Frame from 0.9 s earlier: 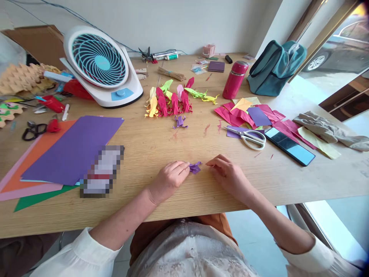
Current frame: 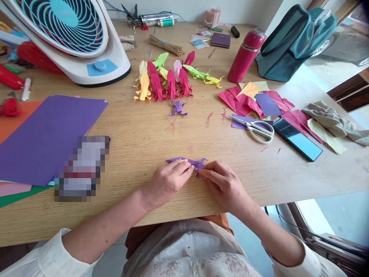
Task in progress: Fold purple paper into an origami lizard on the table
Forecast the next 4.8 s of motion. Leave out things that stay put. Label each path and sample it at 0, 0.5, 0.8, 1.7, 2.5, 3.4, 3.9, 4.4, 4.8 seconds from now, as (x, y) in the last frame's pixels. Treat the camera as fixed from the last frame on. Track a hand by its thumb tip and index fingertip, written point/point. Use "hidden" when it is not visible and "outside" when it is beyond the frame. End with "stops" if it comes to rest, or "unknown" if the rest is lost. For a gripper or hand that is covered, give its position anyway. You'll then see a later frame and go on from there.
right hand: (207, 175)/(197, 173) (205, 174)/(198, 174) (200, 170)/(198, 175) (202, 187)/(195, 180) (208, 176)/(198, 165) (205, 173)/(196, 160) (210, 174)/(199, 162) stops

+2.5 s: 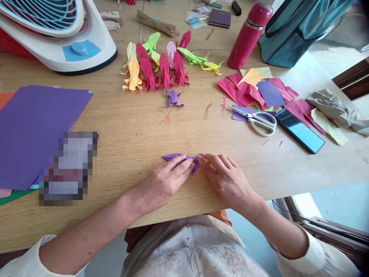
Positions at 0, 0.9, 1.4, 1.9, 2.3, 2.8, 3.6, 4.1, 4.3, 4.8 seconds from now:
left hand: (182, 176)/(196, 166) (183, 176)/(194, 166) (182, 176)/(194, 166) (183, 171)/(196, 159) (186, 172)/(196, 162) (184, 176)/(197, 164) (181, 177)/(196, 170) (196, 176)/(196, 166) (189, 171)/(197, 164) (184, 175)/(199, 170)
right hand: (207, 172)/(196, 161) (203, 169)/(194, 156) (208, 170)/(197, 157) (211, 169)/(199, 156) (209, 169)/(196, 155) (208, 169)/(196, 156) (209, 172)/(197, 163) (201, 160)/(200, 162) (200, 156)/(199, 160) (204, 162)/(194, 161)

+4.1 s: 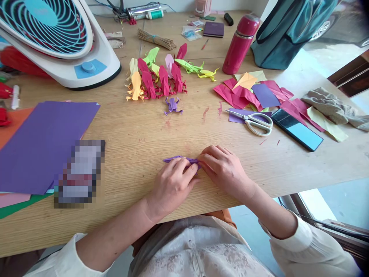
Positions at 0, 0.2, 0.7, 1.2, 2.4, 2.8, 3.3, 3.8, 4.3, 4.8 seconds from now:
left hand: (196, 177)/(196, 168) (190, 172)/(197, 166) (185, 176)/(199, 171) (186, 178)/(196, 170) (182, 171)/(192, 163) (179, 170)/(193, 165) (174, 170)/(191, 165) (178, 173)/(191, 166) (194, 178)/(192, 169) (187, 171)/(192, 168)
right hand: (201, 161)/(199, 164) (199, 157)/(199, 161) (203, 164)/(193, 163) (202, 163)/(193, 160) stops

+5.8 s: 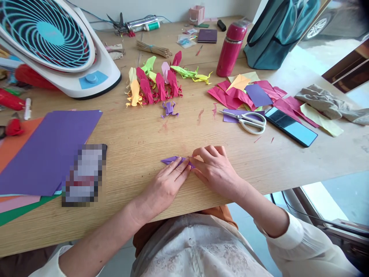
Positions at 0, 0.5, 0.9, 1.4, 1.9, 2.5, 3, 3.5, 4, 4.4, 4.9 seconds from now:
long purple origami piece with legs: (182, 160) (181, 160) (182, 160) (183, 163) (185, 168) (184, 165) (175, 132) (168, 130) (170, 128) stops
left hand: (180, 178)/(191, 167) (185, 178)/(192, 167) (185, 179)/(193, 168) (185, 191)/(192, 168) (186, 195)/(193, 172) (175, 169)/(186, 164) (173, 134)/(165, 122) (175, 138)/(171, 146) (179, 141)/(178, 146) (183, 144)/(180, 151) (183, 145)/(179, 155)
right hand: (194, 168)/(191, 163) (196, 167)/(190, 162) (204, 186)/(188, 176) unknown

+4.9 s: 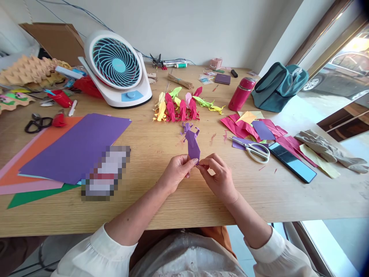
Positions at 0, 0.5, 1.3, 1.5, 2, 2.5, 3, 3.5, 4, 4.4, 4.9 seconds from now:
long purple origami piece with legs: (193, 145) (198, 147) (192, 146) (192, 148) (194, 145) (198, 152) (201, 164) (202, 164) (204, 164) (205, 163) (207, 164)
left hand: (201, 159)/(195, 168) (204, 162)/(199, 167) (204, 161)/(198, 164) (202, 161)/(200, 164) (199, 158)/(194, 164) (199, 164)/(196, 168) (200, 159)/(196, 161) (201, 160)/(198, 159) (198, 162)/(196, 161) (198, 161)/(194, 164) (200, 163)/(203, 156)
right hand: (200, 165)/(198, 167) (202, 165)/(206, 169) (197, 166)/(201, 172) (199, 164)/(202, 171) (202, 164)/(206, 172) (206, 158)/(204, 161) (202, 162)/(204, 166) (205, 160)/(206, 161) (205, 160)/(205, 162) (200, 165)/(199, 160) (201, 166)/(200, 159)

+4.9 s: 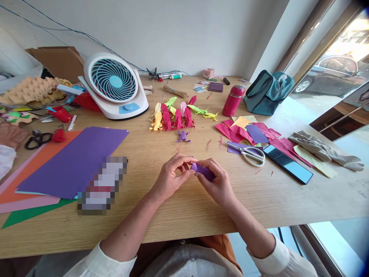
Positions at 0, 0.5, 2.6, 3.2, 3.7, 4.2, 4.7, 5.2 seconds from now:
long purple origami piece with legs: (202, 171) (200, 171) (215, 162) (210, 158) (209, 158) (209, 159) (210, 162) (209, 163)
small purple origami piece with legs: (183, 135) (183, 135) (183, 136) (186, 153) (194, 152) (197, 151) stops
left hand: (195, 170)/(197, 163) (195, 169)/(195, 170) (191, 138)/(182, 137) (198, 155)/(194, 149) (197, 157)/(197, 150) (198, 156)/(199, 151) (198, 155)/(196, 147) (199, 156)/(197, 148)
right hand: (196, 173)/(196, 166) (197, 174)/(192, 165) (210, 164)/(207, 157) (211, 160)/(209, 153) (208, 161)/(205, 155) (208, 162)/(205, 156) (208, 163)/(204, 157) (206, 164)/(203, 156)

